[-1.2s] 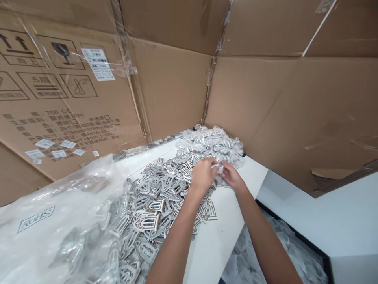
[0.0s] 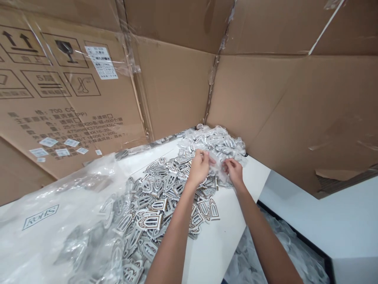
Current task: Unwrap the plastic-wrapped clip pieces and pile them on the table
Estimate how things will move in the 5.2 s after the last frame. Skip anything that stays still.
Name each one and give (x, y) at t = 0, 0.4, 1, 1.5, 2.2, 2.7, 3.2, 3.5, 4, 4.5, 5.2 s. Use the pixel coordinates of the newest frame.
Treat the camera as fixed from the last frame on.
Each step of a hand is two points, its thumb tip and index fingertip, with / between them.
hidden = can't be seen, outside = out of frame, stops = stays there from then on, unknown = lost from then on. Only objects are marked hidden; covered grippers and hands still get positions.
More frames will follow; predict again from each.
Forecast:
crumpled clear plastic wrappers: (219, 165) (219, 171) (215, 165) (216, 172) (211, 165) (225, 164) (230, 164) (236, 166) (225, 162) (289, 186) hidden
left hand: (206, 152)/(208, 156) (206, 157)/(207, 154) (205, 168)/(204, 168) (215, 169)/(213, 169) (201, 167)/(202, 168) (202, 147)/(204, 148) (198, 152)/(200, 150) (199, 162)/(200, 160) (217, 155)/(219, 154) (282, 210)/(278, 188) (231, 178)/(228, 167)
right hand: (225, 160)/(224, 163) (221, 173)/(217, 167) (226, 165)/(229, 160) (220, 169)/(219, 159) (219, 163)/(220, 164) (229, 158)/(229, 159) (235, 158)/(233, 158) (238, 159)/(239, 161) (230, 159)/(225, 163) (224, 161)/(222, 165) (233, 157)/(232, 163)

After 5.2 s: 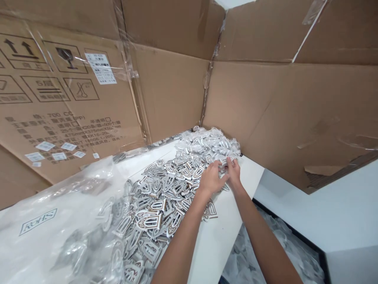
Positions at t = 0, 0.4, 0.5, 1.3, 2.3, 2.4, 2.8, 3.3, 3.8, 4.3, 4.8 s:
clear plastic clip wrapper: (223, 165) (222, 169) (220, 166) (218, 165) (216, 163) (211, 158) (269, 199) hidden hidden hidden hidden
clear plastic clip wrapper: hidden hidden hidden hidden hidden hidden (223, 165) (229, 165) (228, 172) (215, 160) (210, 159)
left hand: (228, 177)/(225, 167) (224, 173)/(223, 167) (221, 169)/(222, 168) (220, 165)/(218, 163) (209, 156)/(209, 158) (205, 152)/(206, 155) (261, 213)/(254, 201) (222, 169)/(220, 164) (227, 174)/(225, 176) (208, 155)/(210, 158) (205, 154)/(205, 157)
right hand: (229, 157)/(229, 163) (224, 162)/(220, 164) (223, 163)/(220, 162) (217, 166)/(220, 167) (231, 160)/(231, 162) (222, 163)/(225, 160) (219, 166)/(221, 161) (228, 162)/(232, 161) (218, 167)/(222, 168) (226, 166)/(231, 161) (233, 162)/(237, 162)

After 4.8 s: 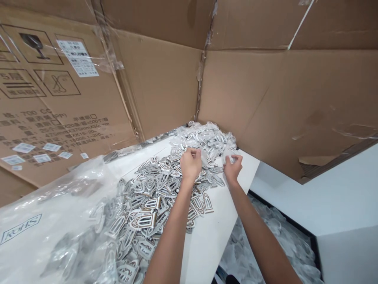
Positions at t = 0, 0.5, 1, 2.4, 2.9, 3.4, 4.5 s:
clear plastic clip wrapper: (204, 155) (198, 145) (258, 201) hidden hidden hidden hidden
clear plastic clip wrapper: (229, 159) (224, 158) (224, 157) (196, 148) (281, 221) hidden hidden
clear plastic clip wrapper: hidden hidden hidden hidden (227, 157) (223, 156) (194, 151)
left hand: (198, 149)/(199, 153) (184, 139)/(186, 143) (243, 190)/(238, 190) (191, 143)/(191, 145) (226, 179)/(227, 176) (219, 163)/(221, 156) (190, 145)/(192, 149)
right hand: (227, 157)/(232, 157) (226, 154)/(223, 154) (222, 153)/(222, 156) (222, 149)/(225, 150) (232, 149)/(231, 154) (217, 158)/(216, 159) (213, 154)/(224, 149)

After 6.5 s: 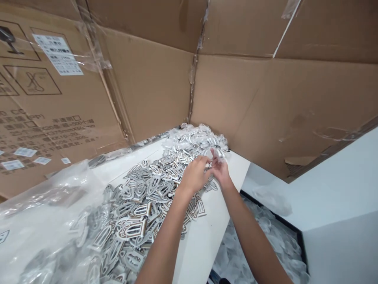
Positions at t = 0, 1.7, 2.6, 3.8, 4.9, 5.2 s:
clear plastic clip wrapper: (215, 157) (185, 164) (170, 156) (248, 181) hidden hidden
clear plastic clip wrapper: hidden hidden (212, 158) (215, 159) (209, 157) (189, 154)
left hand: (212, 171)/(216, 165) (187, 167)/(186, 162) (174, 157)/(167, 152) (215, 170)/(215, 173) (201, 159)/(201, 160) (182, 151)/(182, 152)

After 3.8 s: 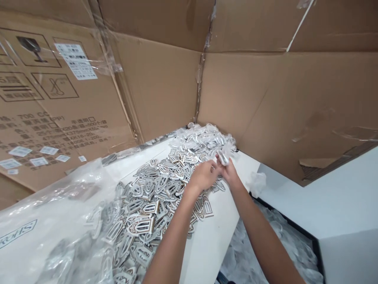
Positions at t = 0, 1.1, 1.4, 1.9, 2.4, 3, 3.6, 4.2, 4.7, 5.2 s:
clear plastic clip wrapper: (221, 159) (216, 157) (195, 153) (190, 156) (252, 180) hidden hidden hidden hidden hidden
clear plastic clip wrapper: hidden hidden (230, 154) (236, 155) (227, 159) (220, 164) (189, 151) (240, 184) (252, 187) (252, 187)
clear plastic clip wrapper: hidden hidden hidden hidden hidden hidden hidden (218, 158) (209, 158) (211, 159)
left hand: (222, 170)/(222, 174) (207, 159)/(208, 159) (189, 150)/(189, 152) (180, 142)/(180, 145) (228, 173)/(226, 164) (220, 164)/(216, 164) (182, 144)/(183, 151) (239, 211)/(236, 208) (210, 161)/(209, 154) (205, 157)/(206, 161)
right hand: (222, 152)/(218, 153) (218, 159)/(223, 153) (226, 156)/(233, 152) (235, 154)/(236, 154) unknown

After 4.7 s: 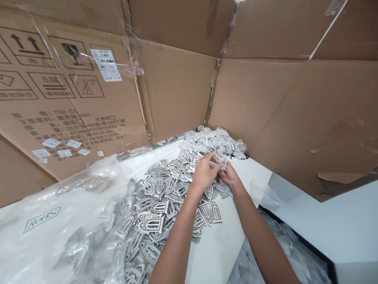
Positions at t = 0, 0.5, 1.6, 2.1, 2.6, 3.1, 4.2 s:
clear plastic clip wrapper: (220, 162) (222, 162) (201, 162) (215, 174) (212, 166) (203, 163) (196, 162)
left hand: (222, 164)/(220, 157) (217, 160)/(218, 164) (198, 151)/(196, 150) (205, 191)/(204, 175) (208, 164)/(208, 160) (203, 166)/(200, 155) (195, 176)/(197, 154)
right hand: (219, 160)/(220, 159) (216, 162)/(218, 162) (217, 159)/(221, 148) (218, 159)/(219, 150) (223, 158)/(228, 155) (234, 158)/(235, 157) (233, 154)/(231, 160)

